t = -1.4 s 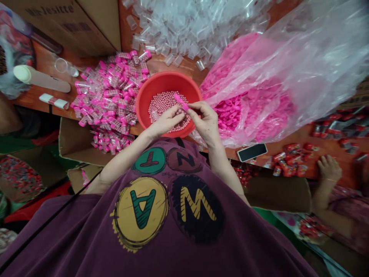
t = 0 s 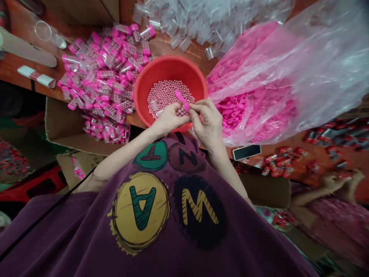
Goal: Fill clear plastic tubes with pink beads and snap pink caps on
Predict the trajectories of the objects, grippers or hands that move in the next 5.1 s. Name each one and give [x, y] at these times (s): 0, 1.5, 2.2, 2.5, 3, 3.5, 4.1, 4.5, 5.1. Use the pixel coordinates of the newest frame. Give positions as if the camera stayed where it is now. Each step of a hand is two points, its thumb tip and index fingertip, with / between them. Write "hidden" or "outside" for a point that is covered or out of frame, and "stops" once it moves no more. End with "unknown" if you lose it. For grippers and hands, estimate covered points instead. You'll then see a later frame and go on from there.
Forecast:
clear plastic tube: [182, 112] [182, 113] [182, 113] [181, 116] [155, 99] hidden hidden hidden hidden
pink cap: [186, 105] [185, 103] [184, 104] [184, 109] [159, 93] hidden hidden hidden hidden
left hand: [201, 118]/[189, 112] [193, 105]/[180, 118] [188, 110]/[186, 114] [188, 109]/[183, 118] [161, 93]/[160, 99] [139, 95]/[134, 89] [147, 113]/[147, 107] [147, 113]/[148, 108] [165, 98]/[166, 97]
right hand: [190, 110]/[185, 108] [171, 123]/[180, 96] [177, 118]/[181, 98] [176, 120]/[181, 106] [179, 121]/[181, 108] [156, 106]/[158, 102] [179, 89]/[178, 91] [156, 107]/[152, 103] [165, 103]/[169, 85]

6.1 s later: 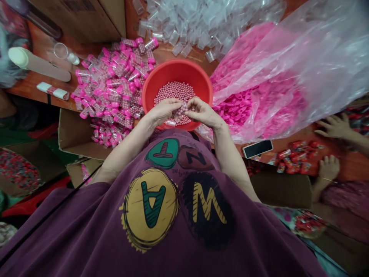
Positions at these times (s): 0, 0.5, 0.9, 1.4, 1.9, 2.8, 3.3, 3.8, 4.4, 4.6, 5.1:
clear plastic tube: [183, 108] [179, 110] [177, 108] [182, 109] [189, 115] [191, 120] [182, 110] [159, 117] [170, 101] [177, 102] [183, 107]
pink cap: hidden hidden hidden hidden hidden [211, 112] [170, 96] [171, 87] [172, 95] [179, 95] [185, 100]
left hand: [185, 103]/[184, 107] [180, 106]/[181, 108] [174, 100]/[180, 101] [180, 98]/[188, 100] [191, 115]/[191, 112] [195, 115]/[194, 116] [186, 111]/[186, 108] [160, 115]/[159, 112] [170, 100]/[172, 96] [179, 100]/[180, 97] [188, 100]/[187, 103]
right hand: [183, 113]/[187, 108] [182, 115]/[184, 110] [182, 108]/[185, 106] [224, 121]/[223, 120] [217, 129]/[214, 126] [211, 117]/[209, 110] [195, 110]/[192, 107] [171, 93]/[167, 94] [174, 94]/[173, 92] [181, 94]/[179, 96] [188, 99]/[186, 99]

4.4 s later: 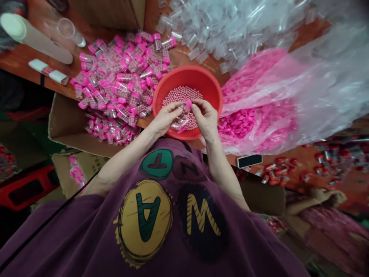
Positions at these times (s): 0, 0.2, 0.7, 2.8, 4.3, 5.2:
clear plastic tube: [184, 109] [191, 111] [197, 117] [153, 88] hidden hidden
pink cap: [189, 104] [197, 106] [202, 112] [156, 82] hidden hidden
clear plastic tube: hidden hidden hidden [184, 121] [192, 106] [183, 103]
left hand: [184, 107]/[186, 104] [193, 109]/[195, 107] [203, 112]/[202, 115] [158, 82]/[158, 76] [177, 114]/[174, 119] [179, 106]/[177, 99]
right hand: [192, 104]/[189, 101] [200, 106]/[195, 107] [206, 112]/[201, 110] [194, 122]/[192, 117] [192, 109]/[194, 105] [175, 105]/[178, 100]

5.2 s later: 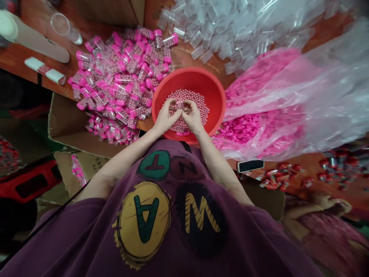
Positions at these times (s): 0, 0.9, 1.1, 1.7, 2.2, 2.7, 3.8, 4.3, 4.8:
clear plastic tube: [183, 106] [194, 123] [192, 126] [183, 117] [190, 117] [194, 117] [192, 122] [188, 125] [189, 129]
pink cap: [183, 133] [183, 133] [183, 133] [183, 133] [205, 115] [199, 117] [197, 119] [194, 123] [192, 123]
left hand: [179, 109]/[177, 102] [191, 128]/[202, 113] [189, 129]/[200, 113] [185, 109]/[187, 111] [187, 120]/[194, 112] [198, 116]/[198, 114] [202, 117]/[199, 120] [199, 122]/[196, 120] [196, 123]/[194, 125]
right hand: [175, 108]/[179, 101] [196, 123]/[195, 120] [193, 120]/[193, 119] [184, 133]/[183, 132] [210, 110]/[205, 106] [201, 119]/[202, 115] [199, 124]/[194, 116] [201, 123]/[204, 112] [179, 130]/[188, 118]

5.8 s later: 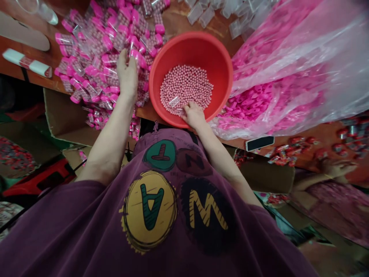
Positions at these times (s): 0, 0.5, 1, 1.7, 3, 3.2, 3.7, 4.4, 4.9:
clear plastic tube: [174, 102] [178, 103] [182, 100] hidden hidden hidden hidden [181, 91] [200, 91]
left hand: [134, 58]/[130, 48] [179, 104]/[182, 97] [180, 100]/[181, 91] [156, 88]/[154, 85] [179, 104]/[181, 95] [176, 105]/[177, 95] [160, 102]/[162, 98] [177, 91]/[178, 85] [202, 92]/[209, 88]
right hand: [184, 115]/[183, 110] [181, 110]/[180, 103] [180, 107]/[181, 95] [204, 79]/[201, 80] [182, 106]/[175, 99] [180, 107]/[176, 102] [184, 82]/[179, 84] [174, 97]/[178, 86] [212, 90]/[204, 80]

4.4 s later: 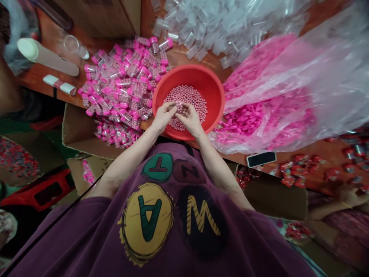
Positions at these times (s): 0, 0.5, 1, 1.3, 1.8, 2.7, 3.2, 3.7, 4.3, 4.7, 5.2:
clear plastic tube: [181, 109] [198, 110] [201, 115] [196, 120] [194, 114] [190, 116] [201, 104] [199, 97] [199, 103] [198, 104] [196, 105]
pink cap: hidden hidden hidden hidden hidden hidden [212, 102] [206, 94] [205, 99] [202, 99] [201, 100]
left hand: [177, 108]/[177, 103] [198, 109]/[203, 105] [199, 115]/[205, 114] [196, 119]/[201, 119] [194, 113]/[195, 111] [196, 108]/[194, 112] [203, 108]/[204, 102] [205, 96]/[203, 94] [207, 106]/[205, 100] [209, 101]/[203, 101] [205, 105]/[201, 104]
right hand: [174, 112]/[178, 104] [206, 107]/[199, 99] [205, 108]/[200, 106] [199, 118]/[194, 113] [197, 109]/[193, 106] [219, 123]/[219, 120] [213, 106]/[212, 100] [204, 103]/[199, 94] [206, 100]/[202, 97] [207, 101]/[200, 98] [203, 100]/[200, 99]

